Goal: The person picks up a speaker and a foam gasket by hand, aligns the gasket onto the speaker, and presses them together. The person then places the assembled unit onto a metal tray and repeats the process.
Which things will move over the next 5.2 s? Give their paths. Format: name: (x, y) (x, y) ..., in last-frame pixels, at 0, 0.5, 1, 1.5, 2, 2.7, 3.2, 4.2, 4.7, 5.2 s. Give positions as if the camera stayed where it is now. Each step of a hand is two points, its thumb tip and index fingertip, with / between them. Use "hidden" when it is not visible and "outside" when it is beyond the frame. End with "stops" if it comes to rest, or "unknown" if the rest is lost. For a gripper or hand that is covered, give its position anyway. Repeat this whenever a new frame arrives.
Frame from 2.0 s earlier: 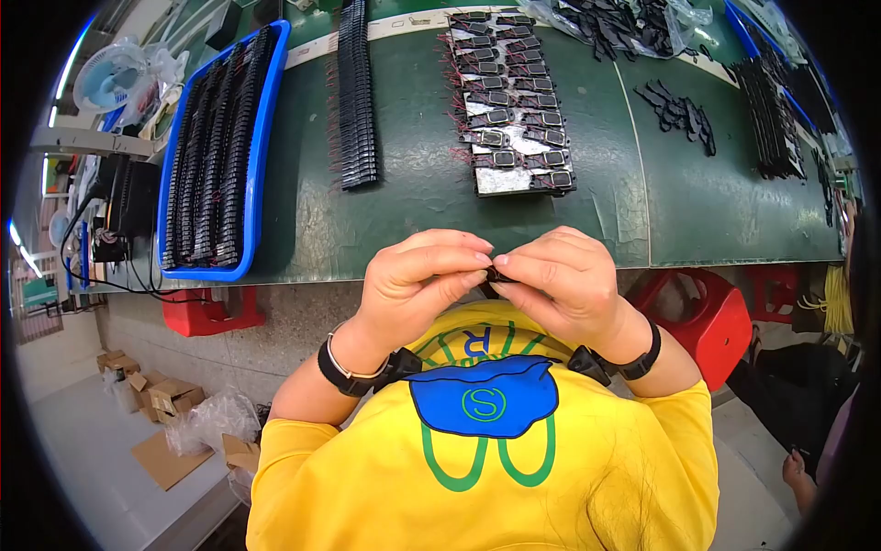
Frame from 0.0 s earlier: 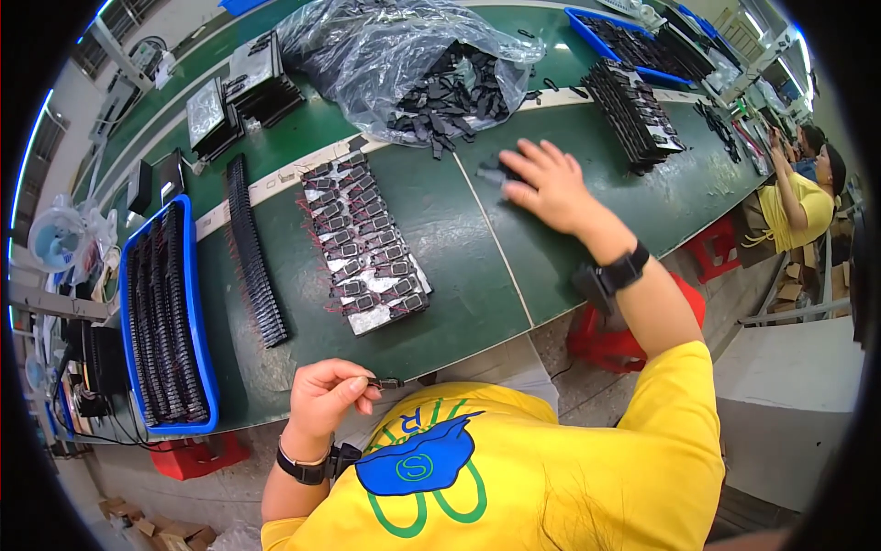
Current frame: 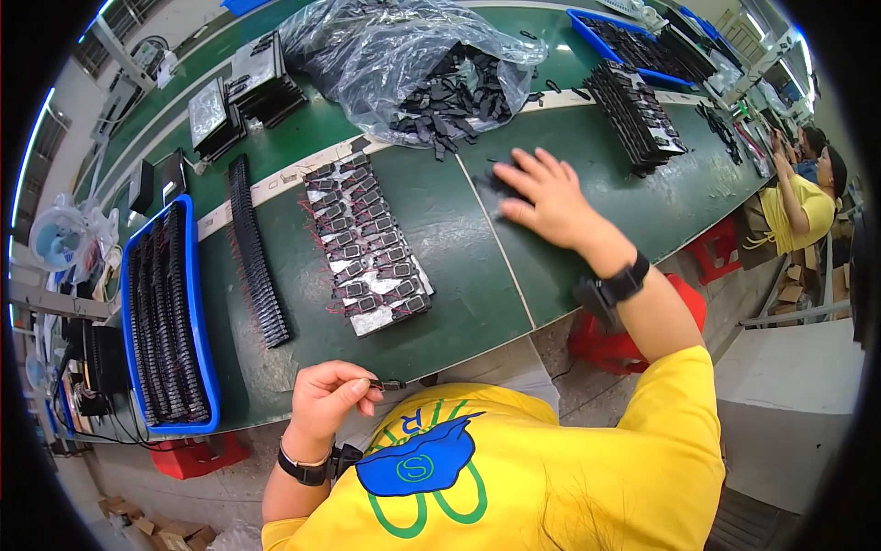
small black speaker with red wires: (391, 384) (383, 378) (386, 382) (393, 381) (399, 385) (396, 390) (404, 369) (403, 376) stops
flat black foam gasket: hidden hidden hidden hidden hidden (510, 272) (523, 270) (406, 375) (410, 375) (402, 377)
pile of black foam gaskets: (504, 186) (523, 211) (500, 211) (507, 189) stops
left hand: (358, 382)/(368, 378) (356, 381)/(363, 374) (358, 385)/(366, 379) (364, 385)/(372, 378) (371, 390)/(378, 382) (369, 392)/(374, 386) (374, 369)/(383, 365) (383, 368)/(400, 366) (385, 372)/(404, 369) (397, 391)/(394, 379)
right hand: (510, 203)/(508, 168) (439, 116)/(430, 95) (491, 203)/(463, 184) (464, 254)/(453, 235) (491, 259)/(478, 254) (518, 289)/(517, 268) (529, 276)/(530, 261) (426, 381)/(411, 367) (429, 378)/(413, 367) (420, 381)/(405, 369)

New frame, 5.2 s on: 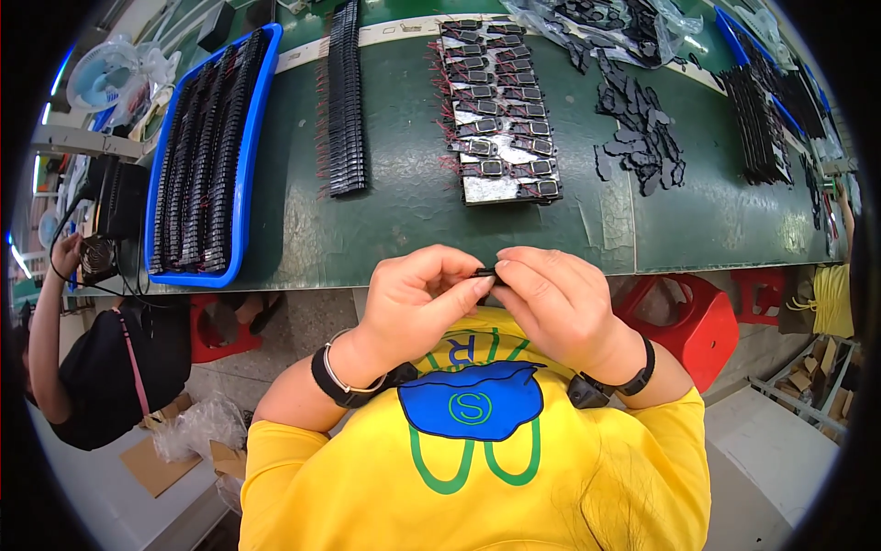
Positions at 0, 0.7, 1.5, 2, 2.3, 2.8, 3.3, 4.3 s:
small black speaker with red wires: (490, 275) (492, 294) (494, 296) (498, 295) (499, 301) (485, 300) (466, 306) (347, 198)
flat black foam gasket: (493, 273) (492, 291) (495, 293) (498, 292) (499, 299) (485, 297) (466, 305) (347, 198)
left hand: (479, 288)/(480, 273) (482, 303)/(477, 287) (484, 305)/(490, 287) (476, 303)/(482, 286) (484, 308)/(489, 287) (474, 310)/(471, 283) (446, 314)/(448, 300) (344, 207)/(339, 194)
right hand: (510, 284)/(508, 261) (504, 300)/(508, 283) (506, 301)/(504, 288) (511, 298)/(510, 287) (506, 309)/(505, 290) (498, 307)/(503, 290) (474, 316)/(480, 299) (522, 206)/(523, 188)

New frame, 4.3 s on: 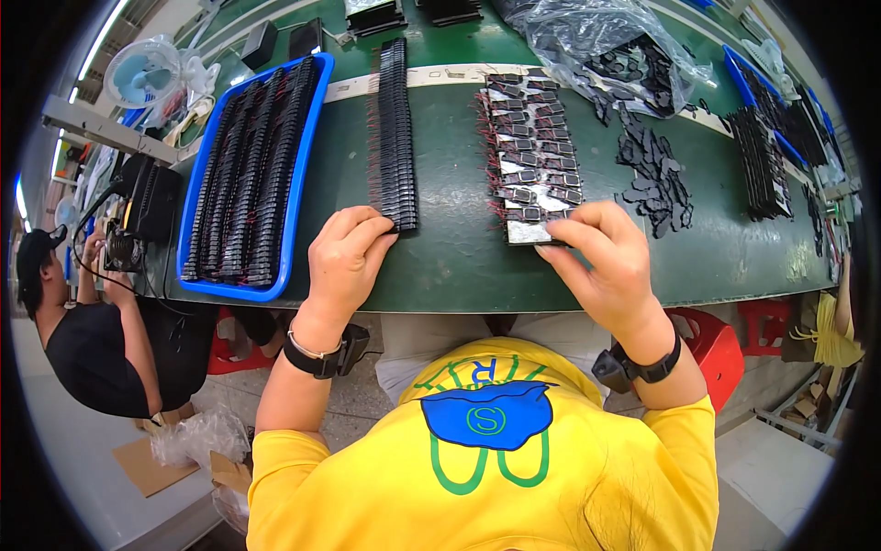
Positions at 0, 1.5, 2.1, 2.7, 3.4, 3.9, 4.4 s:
small black speaker with red wires: (526, 214) (512, 252) (520, 297) (523, 298) (525, 300) (529, 311) (522, 308)
left hand: (391, 237)/(389, 224) (489, 251)/(494, 240) (496, 279)/(503, 274) (501, 304)/(504, 293) (503, 282)/(511, 284) (495, 299)/(502, 304) (483, 292)/(492, 290)
right hand: (556, 247)/(560, 231) (523, 261)/(528, 241) (523, 308)/(526, 283) (527, 313)/(522, 292) (533, 313)/(525, 301) (535, 322)/(529, 307) (620, 219)/(631, 212)

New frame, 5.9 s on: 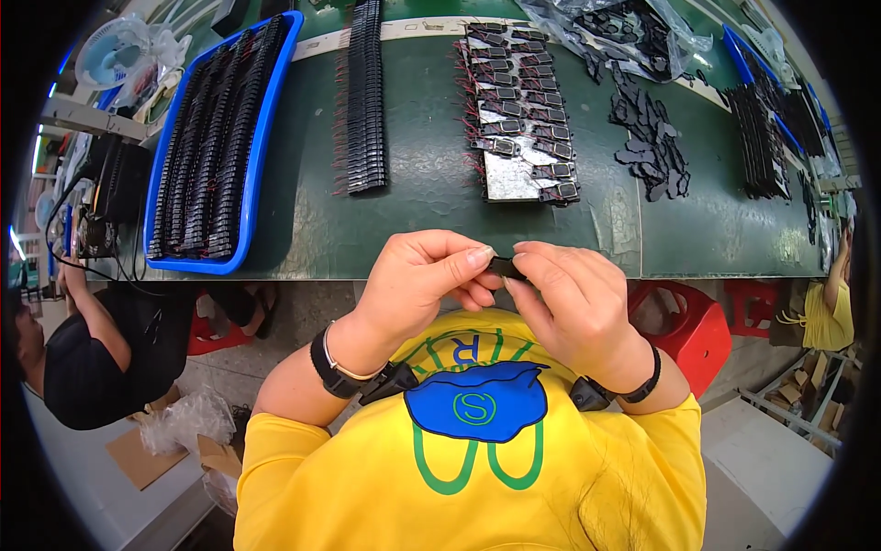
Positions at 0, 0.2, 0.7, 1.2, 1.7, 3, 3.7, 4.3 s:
small black speaker with red wires: (504, 270) (503, 272) (503, 281) (500, 289) (505, 286) (365, 197) stops
small black speaker with red wires: (560, 193) (560, 193) (560, 193) (560, 193) (560, 193) (557, 193) (527, 254) (518, 275)
flat black foam gasket: (508, 267) (507, 270) (507, 280) (501, 287) (505, 284) (365, 197) stops
left hand: (476, 250)/(492, 256) (477, 255)/(490, 258) (480, 290)/(479, 273) (484, 294)/(478, 278) (483, 303)/(482, 276) (359, 205)/(346, 188) (496, 252)/(507, 246) (492, 269)/(499, 252)
right hand: (522, 281)/(528, 259) (522, 284)/(526, 261) (513, 288)/(521, 266) (511, 301)/(517, 279) (512, 298)/(521, 284) (562, 210)/(574, 192) (529, 270)/(533, 256) (518, 287)/(521, 267)

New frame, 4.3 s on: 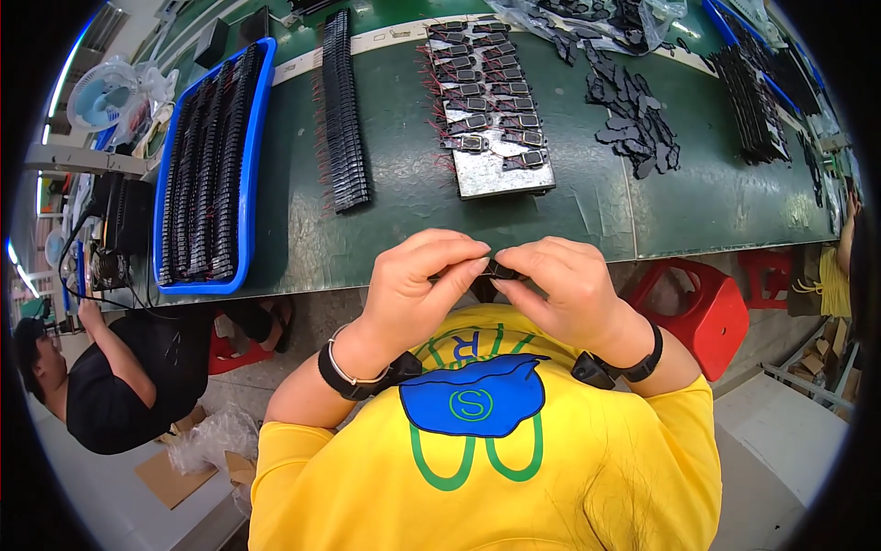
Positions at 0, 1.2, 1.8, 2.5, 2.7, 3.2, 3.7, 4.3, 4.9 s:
small black speaker with red wires: (501, 269) (499, 274) (477, 266) (481, 263) (494, 260) stops
flat black foam gasket: hidden hidden hidden (649, 183) (587, 238) (501, 272) (562, 233) (533, 217) (533, 217)
left hand: (478, 265)/(483, 248) (479, 261)/(488, 260) (445, 251)/(455, 249) (445, 248)/(456, 246) (460, 245)/(471, 245) (470, 252)/(482, 254) (459, 248)/(470, 248) (461, 246)/(471, 247) (476, 267)/(478, 252)
right hand: (507, 281)/(505, 260) (516, 285)/(513, 277) (621, 203)/(633, 188) (648, 205)/(657, 185) (598, 251)/(605, 223) (520, 285)/(517, 266) (560, 243)/(565, 217) (515, 271)/(519, 259) (515, 279)/(511, 271)

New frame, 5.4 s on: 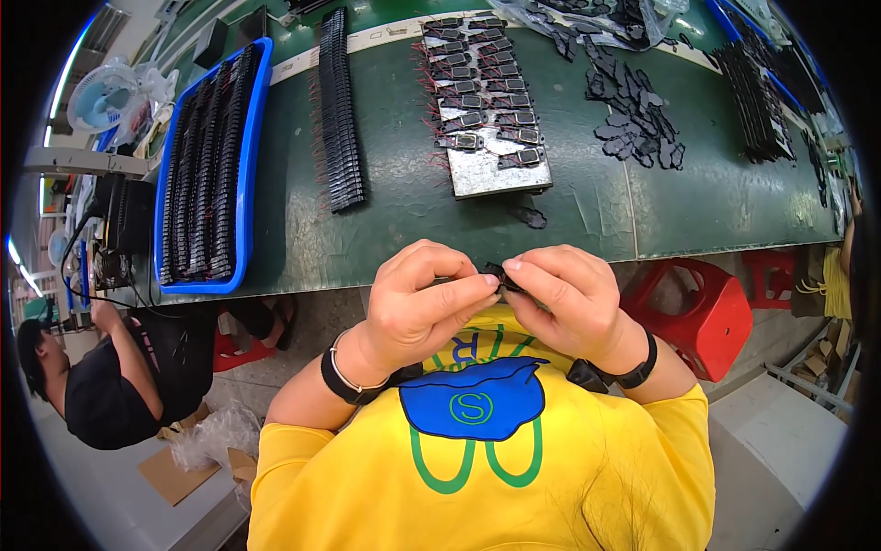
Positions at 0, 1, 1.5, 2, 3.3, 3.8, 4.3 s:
small black speaker with red wires: (500, 280) (499, 277) (497, 283) (487, 287) hidden (468, 279) (468, 277)
left hand: (486, 295)/(493, 280) (481, 275)/(486, 264) (472, 267)/(479, 268) (451, 271)/(457, 273) unknown
right hand: (516, 286)/(513, 269) (521, 286)/(516, 281) (517, 295)/(512, 286) (539, 258)/(547, 228) (536, 243)/(523, 223) (545, 236)/(547, 214) (537, 236)/(542, 213)

